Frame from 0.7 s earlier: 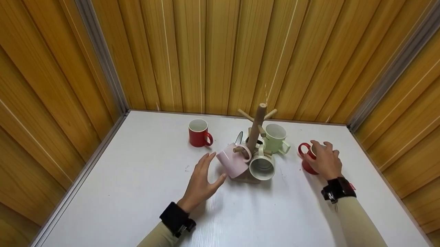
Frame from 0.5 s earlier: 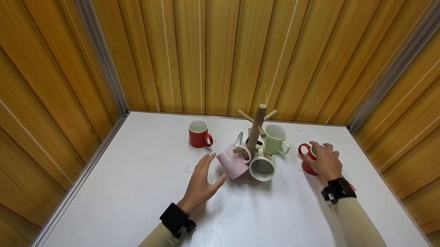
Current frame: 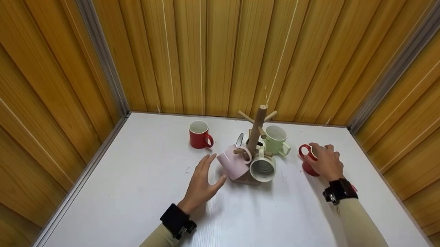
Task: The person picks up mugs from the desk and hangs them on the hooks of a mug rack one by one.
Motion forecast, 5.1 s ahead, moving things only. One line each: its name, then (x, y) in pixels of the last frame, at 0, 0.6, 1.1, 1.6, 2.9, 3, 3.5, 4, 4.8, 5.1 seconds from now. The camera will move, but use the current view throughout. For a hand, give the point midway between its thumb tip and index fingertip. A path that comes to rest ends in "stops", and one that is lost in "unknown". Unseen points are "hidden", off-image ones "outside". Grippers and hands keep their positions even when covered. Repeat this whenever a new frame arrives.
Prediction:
red mug: (311, 163) (312, 164) (311, 164) (310, 164) (301, 168) (299, 169) (288, 170) (274, 172) (260, 172) (258, 173)
left hand: (224, 167) (225, 167) (227, 168) (228, 167) (238, 168) (239, 168) (246, 169) (254, 172) (256, 176) (253, 176)
right hand: (311, 153) (312, 154) (315, 155) (316, 155) (311, 161) (309, 161) (298, 163) (284, 164) (269, 165) (269, 164)

